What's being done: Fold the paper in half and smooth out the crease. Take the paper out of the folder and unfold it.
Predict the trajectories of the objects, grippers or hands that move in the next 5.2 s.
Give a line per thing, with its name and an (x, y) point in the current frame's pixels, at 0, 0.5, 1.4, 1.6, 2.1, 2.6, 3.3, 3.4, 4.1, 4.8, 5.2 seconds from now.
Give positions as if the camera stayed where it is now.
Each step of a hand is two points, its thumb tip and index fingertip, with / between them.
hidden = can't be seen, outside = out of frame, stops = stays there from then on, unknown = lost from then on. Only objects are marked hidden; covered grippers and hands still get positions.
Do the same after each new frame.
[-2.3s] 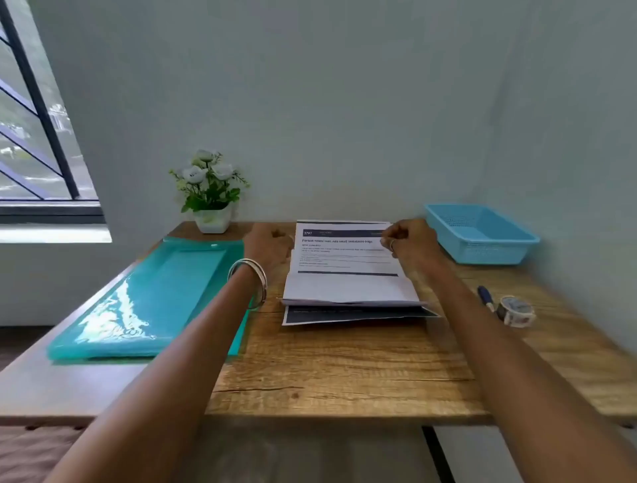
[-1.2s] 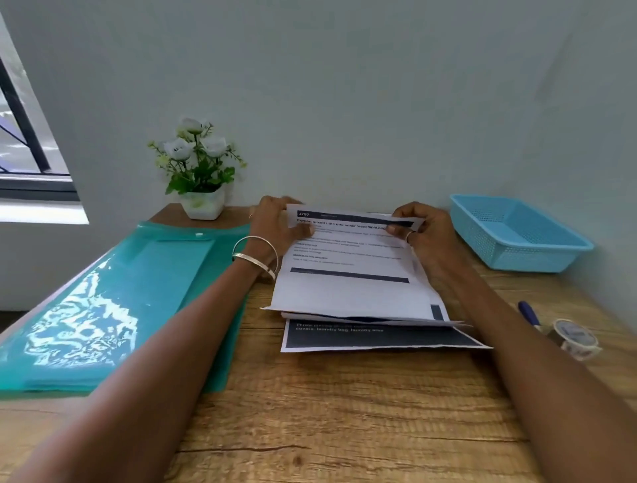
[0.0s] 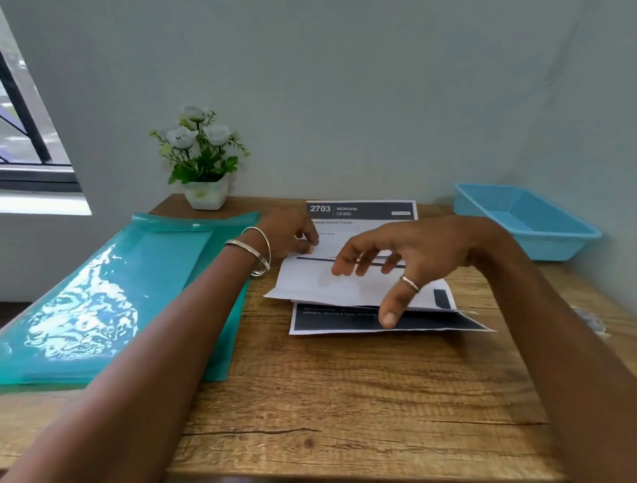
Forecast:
white printed sheet: (356, 279) (355, 280) (358, 239) (356, 243) (351, 250) (355, 248) (356, 264) (359, 265) (361, 259) (359, 254) (359, 254)
left hand: (310, 245)/(317, 240) (319, 252)/(316, 246) (301, 187)/(321, 234) (316, 218)/(305, 237) (311, 241)/(313, 223) (312, 240)/(317, 222) (333, 252)/(338, 244) (345, 262)/(343, 244) (343, 255)/(332, 235) (193, 243)/(151, 218) (194, 237)/(136, 202)
right hand: (380, 318)/(335, 278) (370, 265)/(363, 262) (393, 226)/(398, 227) (383, 235)/(392, 223) (384, 255)/(387, 236) (391, 236)/(391, 236) (352, 266)/(350, 242) (351, 267)/(348, 241) (380, 269)/(394, 242) (199, 234)/(203, 213) (200, 223)/(216, 226)

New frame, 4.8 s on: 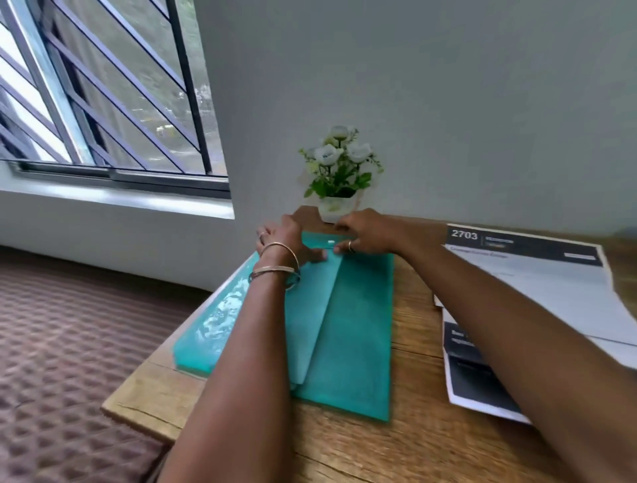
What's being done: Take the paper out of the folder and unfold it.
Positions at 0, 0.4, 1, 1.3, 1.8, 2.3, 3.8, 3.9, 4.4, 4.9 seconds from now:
white envelope: (299, 309) (299, 309) (299, 309) (299, 309) (295, 303) (297, 304) (521, 223) (542, 223) (536, 224) (486, 239)
left hand: (327, 256)/(290, 229) (329, 251)/(281, 214) (330, 253)/(312, 226) (327, 241)/(303, 219) (296, 227)/(295, 218) (298, 229)/(293, 223) (359, 145)/(357, 157) (486, 158)/(460, 136) (486, 260)/(495, 156) (445, 269)/(460, 184)
right hand: (334, 248)/(335, 228) (335, 238)/(347, 242) (347, 236)/(343, 235) (344, 227)/(344, 242) (359, 233)/(343, 236) (350, 236)/(341, 243) (609, 162)/(623, 145) (623, 175)/(636, 156) (562, 205)/(579, 186) (548, 231)/(548, 216)

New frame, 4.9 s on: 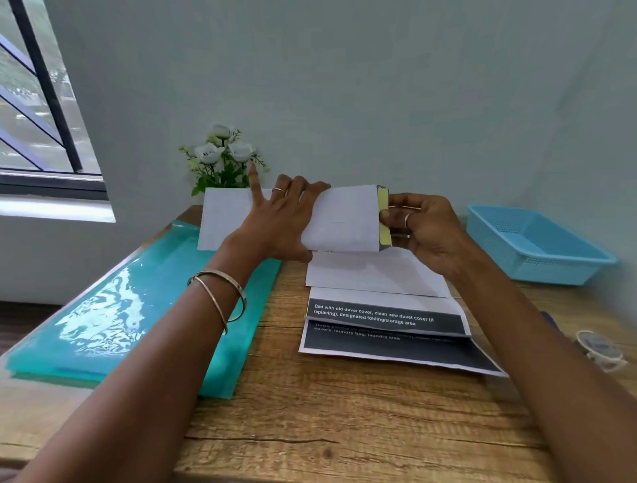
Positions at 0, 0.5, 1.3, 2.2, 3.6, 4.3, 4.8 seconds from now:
white envelope: (294, 219) (305, 235) (311, 234) (308, 231) (298, 236) (308, 233) (316, 231)
left hand: (315, 255)/(321, 181) (340, 278)/(338, 193) (341, 273)/(350, 199) (322, 263)/(328, 200) (330, 276)/(328, 179) (335, 269)/(343, 187) (334, 265)/(339, 198)
right hand: (380, 217)/(379, 205) (375, 235)/(367, 219) (382, 249)/(366, 227) (372, 231)/(366, 220) (378, 232)/(367, 210) (377, 233)/(368, 219) (390, 245)/(377, 233)

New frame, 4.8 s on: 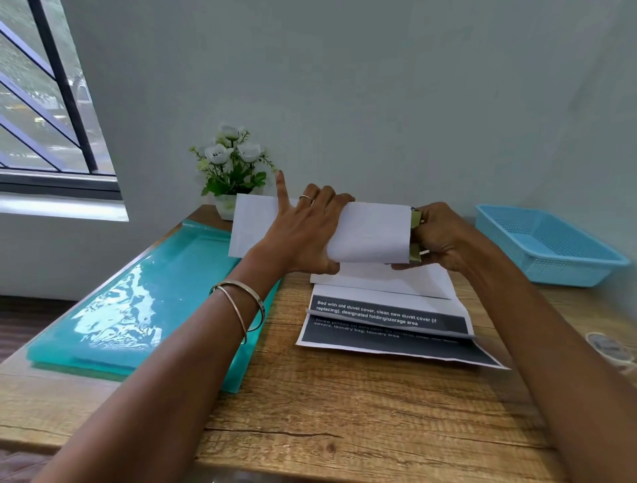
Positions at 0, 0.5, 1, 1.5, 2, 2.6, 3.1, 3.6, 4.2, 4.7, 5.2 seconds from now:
white printed sheet: (382, 278) (382, 278) (382, 278) (377, 273) (443, 214) (433, 239) (408, 240) (397, 210) hidden hidden hidden
white envelope: (322, 230) (323, 236) (277, 225) (268, 227) (265, 219) (278, 219) (297, 225) (294, 228) (303, 225) (324, 227) (314, 268)
left hand: (340, 264)/(345, 197) (342, 266)/(351, 203) (295, 251)/(295, 195) (291, 257)/(290, 197) (294, 246)/(282, 183) (303, 252)/(303, 187) (322, 258)/(324, 194) (328, 253)/(319, 188) (337, 254)/(327, 187) (366, 249)/(338, 180) (328, 231)/(331, 228)
right hand: (396, 245)/(383, 233) (398, 216)/(376, 212) (393, 243)/(392, 215) (383, 288)/(372, 243) (450, 197)/(444, 173) (421, 225)/(410, 209) (400, 225)/(398, 201) (415, 212)/(431, 197) (401, 181)/(380, 207) (394, 209)/(404, 193) (389, 229)/(385, 221)

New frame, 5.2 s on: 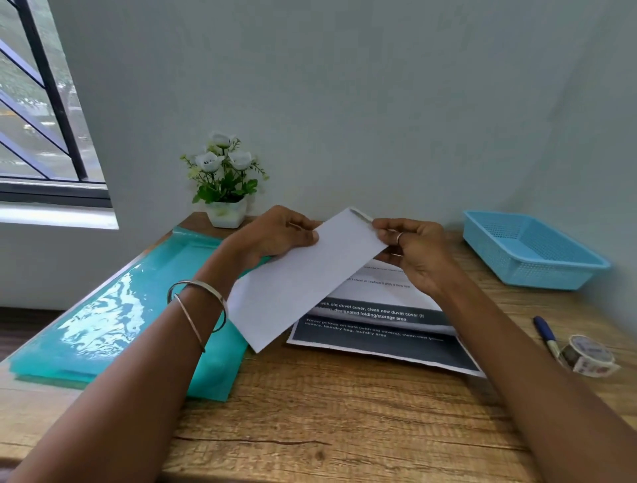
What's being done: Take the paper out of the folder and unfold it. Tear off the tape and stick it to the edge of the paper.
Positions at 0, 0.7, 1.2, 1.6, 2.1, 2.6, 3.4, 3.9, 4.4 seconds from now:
white envelope: (304, 275) (345, 230) (375, 197) (357, 240) (342, 287) stops
patterned tape roll: (590, 356) (590, 356) (590, 356) (590, 356) (590, 356) (590, 356) (590, 356) (563, 299) (411, 239)
left hand: (318, 238)/(322, 235) (330, 217)/(332, 194) (323, 182)/(328, 193) (289, 221)/(291, 222) (279, 269)/(261, 259) (361, 237)/(356, 238) (574, 345)/(605, 327) (575, 304)/(580, 291) (406, 245)/(409, 234)
right hand: (378, 235)/(373, 227) (409, 205)/(414, 198) (316, 246)/(318, 225) (414, 235)/(430, 233) (394, 287)/(407, 273) (448, 250)/(447, 248) outside/(616, 344) (635, 297)/(618, 289) (427, 231)/(431, 232)

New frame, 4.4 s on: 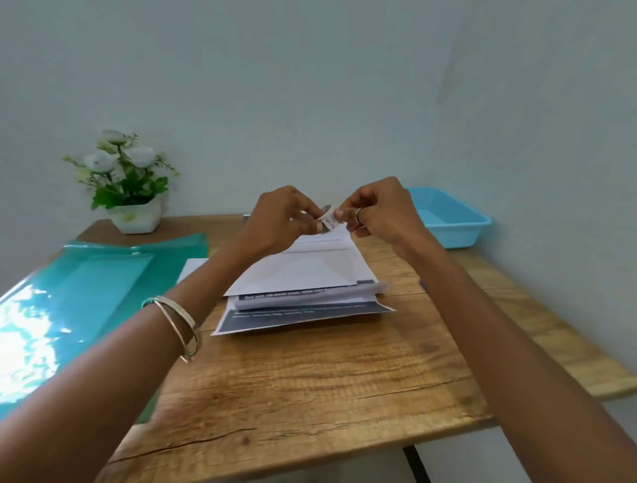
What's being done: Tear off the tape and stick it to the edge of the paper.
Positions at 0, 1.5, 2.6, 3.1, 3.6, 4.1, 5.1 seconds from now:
patterned tape roll: (324, 220) (396, 261) (381, 263) stops
small piece of patterned tape: hidden (389, 240) (337, 256) stops
left hand: (321, 227)/(323, 216) (305, 258)/(309, 248) (312, 266)/(326, 248) (324, 271)/(332, 256) (324, 274)/(335, 260) (324, 273)/(333, 263) (321, 274)/(330, 264)
right hand: (338, 211)/(342, 212) (404, 263)/(392, 235) (337, 253)/(336, 251) (335, 258)/(335, 255) (334, 261)/(335, 248) (328, 250)/(343, 238) (333, 255)/(345, 243)

